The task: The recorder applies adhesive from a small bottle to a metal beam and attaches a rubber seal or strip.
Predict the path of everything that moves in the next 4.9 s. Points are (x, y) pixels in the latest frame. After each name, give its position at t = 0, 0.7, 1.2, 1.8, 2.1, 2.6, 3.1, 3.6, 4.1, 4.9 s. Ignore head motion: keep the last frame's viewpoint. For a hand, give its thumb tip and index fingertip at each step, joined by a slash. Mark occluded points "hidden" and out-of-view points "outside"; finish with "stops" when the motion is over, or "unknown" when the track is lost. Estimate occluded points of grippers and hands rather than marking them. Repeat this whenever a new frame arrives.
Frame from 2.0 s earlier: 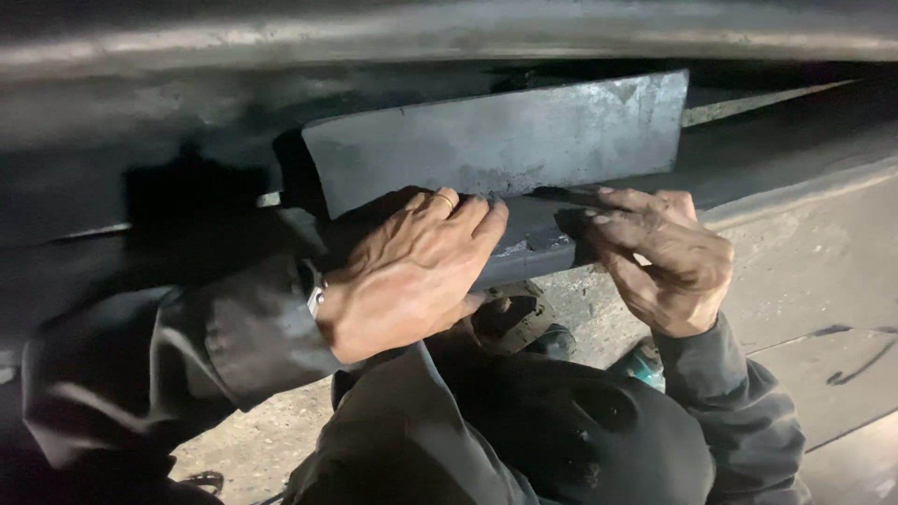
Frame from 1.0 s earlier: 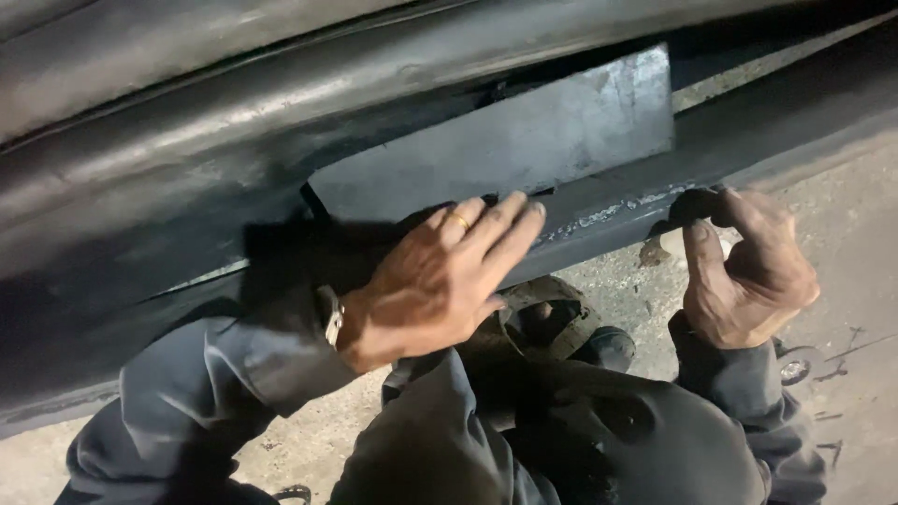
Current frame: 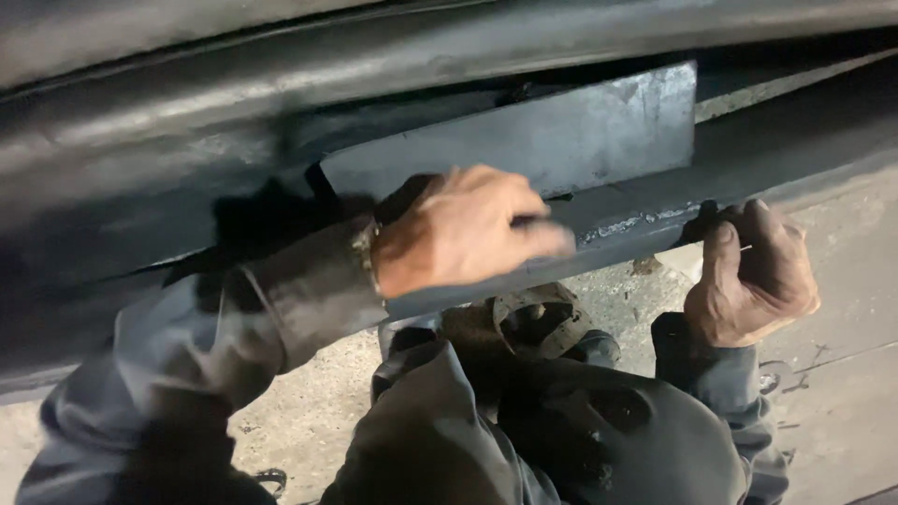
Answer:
small white glue bottle with nozzle: (683, 261) (683, 261) (683, 261) (683, 261) (683, 261) (683, 261) (683, 261) (683, 261) (683, 261) (720, 308)
left hand: (559, 258)/(530, 224) (504, 293)/(537, 252) (520, 297)/(549, 247) (512, 315)/(545, 237) (514, 314)/(547, 247) (522, 314)/(560, 228) (514, 320)/(555, 247) (517, 311)/(552, 213) (527, 314)/(563, 224) (647, 352)/(661, 303)
right hand: (721, 225)/(748, 203) (712, 222)/(730, 207) (706, 230)/(730, 214) (711, 232)/(732, 219) (713, 234)/(729, 221) (708, 230)/(728, 215) (712, 236)/(733, 221) (718, 250)/(737, 234) (668, 340)/(740, 345) (672, 295)/(741, 287)

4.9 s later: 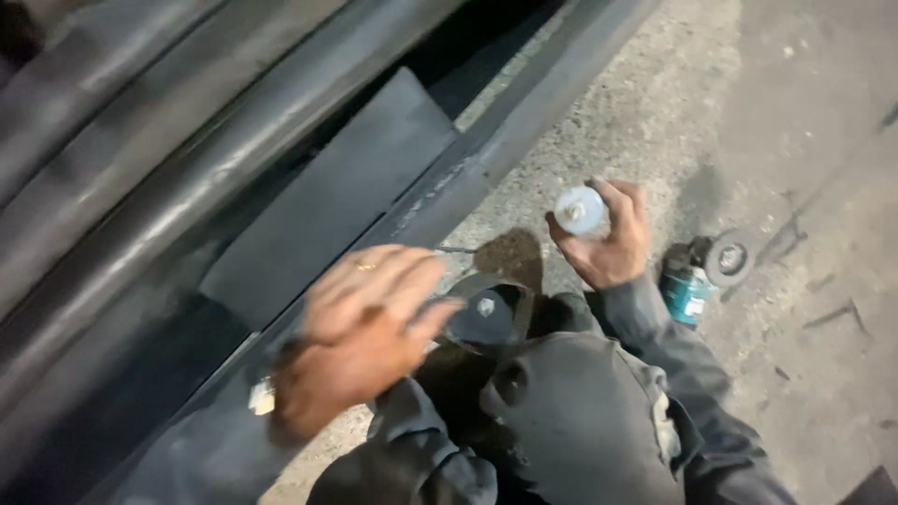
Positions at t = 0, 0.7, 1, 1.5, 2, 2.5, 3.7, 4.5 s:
small white glue bottle with nozzle: (584, 213) (499, 226) (435, 203) (425, 154) (431, 143) (425, 177) (411, 190) (414, 190)
left hand: (455, 307)/(436, 260) (414, 288)/(439, 258) (357, 290)/(377, 280) (347, 361)/(312, 276) (363, 357)/(347, 266) (355, 361)/(342, 275) (366, 351)/(339, 263) (368, 349)/(342, 260)
right hand: (554, 223)/(596, 182) (499, 246)/(498, 175) (460, 204)/(419, 145) (477, 136)/(407, 122) (479, 136)/(417, 112) (476, 155)/(411, 152) (436, 188)/(385, 191) (440, 176)/(394, 193)

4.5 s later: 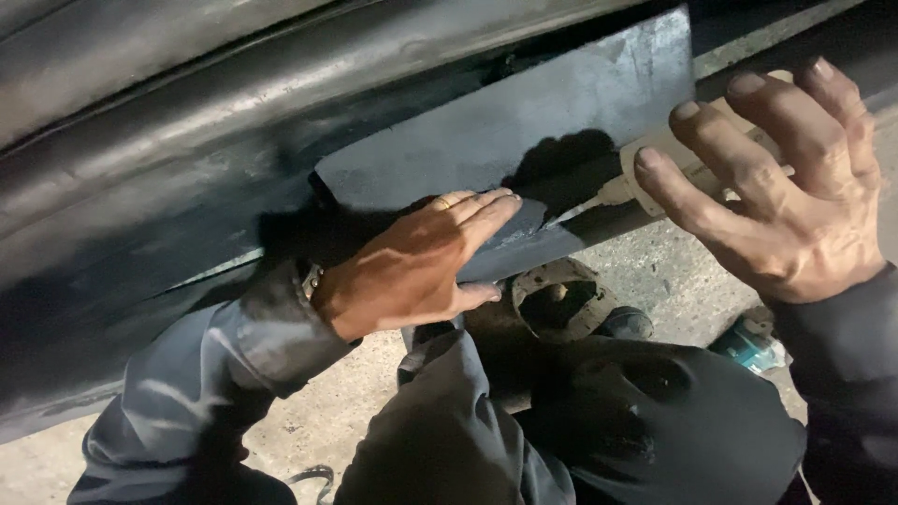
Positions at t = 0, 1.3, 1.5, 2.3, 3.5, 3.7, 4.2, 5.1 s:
small white glue bottle with nozzle: (679, 161) (678, 163) (678, 163) (674, 159) (712, 235) (661, 256) (673, 292) (690, 286)
left hand: (488, 299)/(503, 199) (486, 297)/(504, 196) (490, 297)/(507, 196) (489, 295)/(504, 192) (589, 251)/(602, 209) (672, 257)/(700, 234) (713, 273)/(739, 260) (788, 231)/(789, 219)
right hand: (686, 158)/(644, 155) (694, 149)/(642, 157) (688, 153)/(642, 158) (681, 154)/(637, 158) (676, 255)/(755, 199) (636, 280)/(699, 226) (645, 305)/(708, 267) (657, 297)/(717, 263)

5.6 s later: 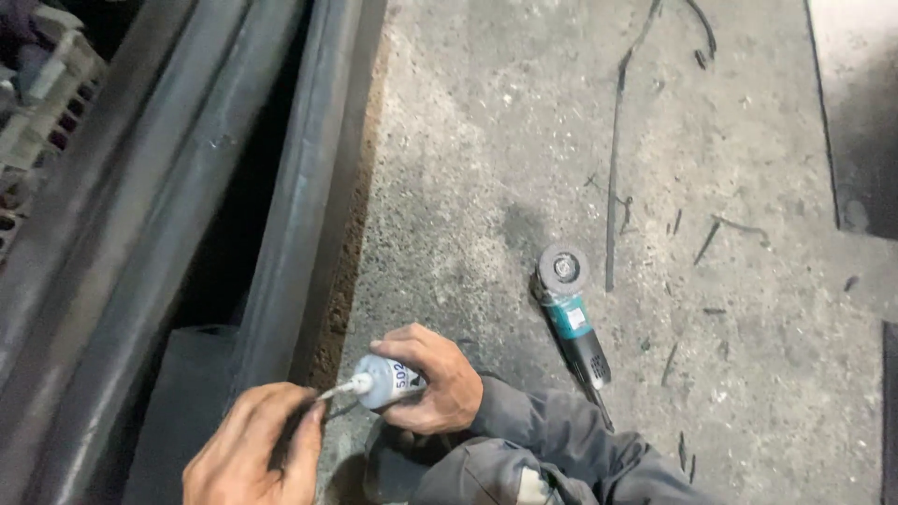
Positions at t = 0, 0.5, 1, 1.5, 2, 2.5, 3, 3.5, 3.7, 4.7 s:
small white glue bottle with nozzle: (389, 380) (387, 381) (389, 381) (411, 385) (410, 393) (449, 362) (479, 284) (464, 279) stops
left hand: (311, 407)/(298, 392) (302, 428)/(297, 385) (331, 422)/(319, 389) (330, 446)/(322, 414) (311, 450)/(293, 429) (207, 461)/(194, 463) outside outside outside outside
right hand: (385, 409)/(377, 345) (384, 399)/(374, 349) (397, 405)/(369, 345) (410, 400)/(379, 352) (407, 406)/(377, 358) (439, 382)/(427, 322) (485, 308)/(466, 256) (473, 297)/(448, 254) stops

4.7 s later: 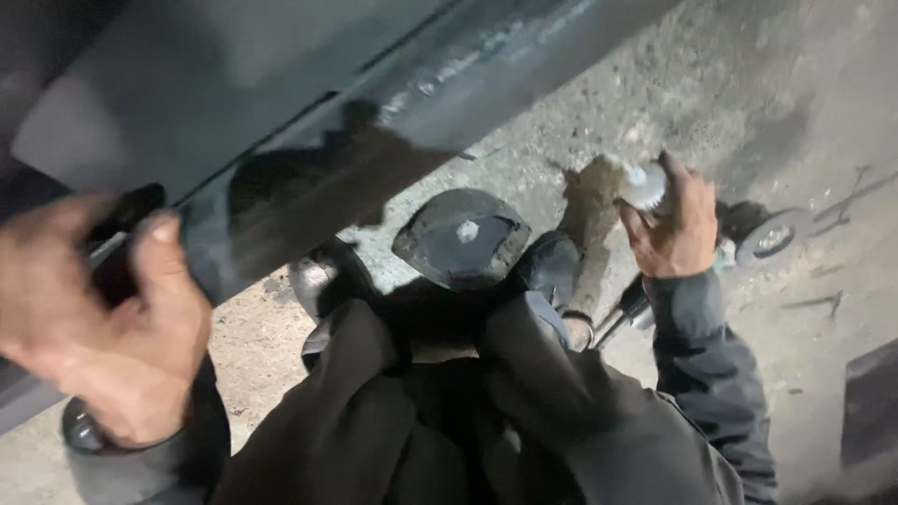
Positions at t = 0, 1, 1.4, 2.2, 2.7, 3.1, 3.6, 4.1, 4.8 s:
small white glue bottle with nozzle: (645, 188) (669, 98) (586, 74) (534, 71) (527, 74) (527, 71) (535, 64) (544, 58) (557, 50)
left hand: (161, 250)/(124, 232) (364, 282)/(368, 169) (366, 282)/(365, 175) (374, 264)/(365, 134) (375, 264)/(368, 132) (374, 262)/(370, 130) stops
right hand: (623, 205)/(667, 155) (643, 118)/(677, 9) (590, 96)/outside (561, 79)/(456, 44) (551, 88)/(450, 57) (552, 87)/(454, 53) (556, 74)/(456, 34) (560, 71)/(459, 32) (570, 63)/(472, 28)

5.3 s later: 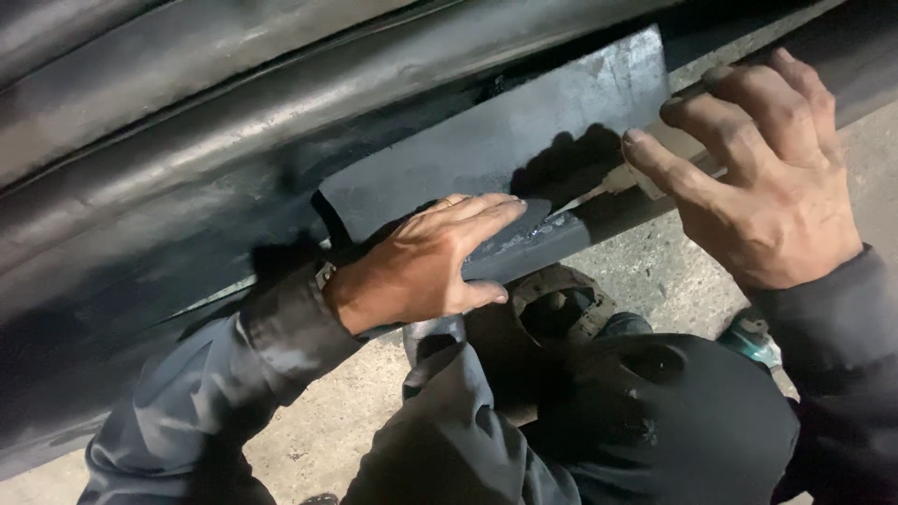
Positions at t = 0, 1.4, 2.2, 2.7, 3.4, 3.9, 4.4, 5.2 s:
small white glue bottle with nozzle: (666, 157) (677, 153) (666, 153) (673, 151) (839, 215) (718, 232) (718, 232) hidden
left hand: (497, 301)/(514, 206) (496, 300)/(513, 203) (495, 302)/(511, 204) (495, 302)/(512, 204) (495, 306)/(510, 210) (510, 323)/(514, 218) (508, 306)/(499, 201) (489, 308)/(479, 186)
right hand: (661, 170)/(626, 140) (666, 162)/(636, 136) (653, 165)/(619, 141) (666, 159)/(633, 137) (751, 238)/(817, 191) (697, 257)/(741, 241) (596, 331)/(580, 304) (552, 220)/(539, 210)

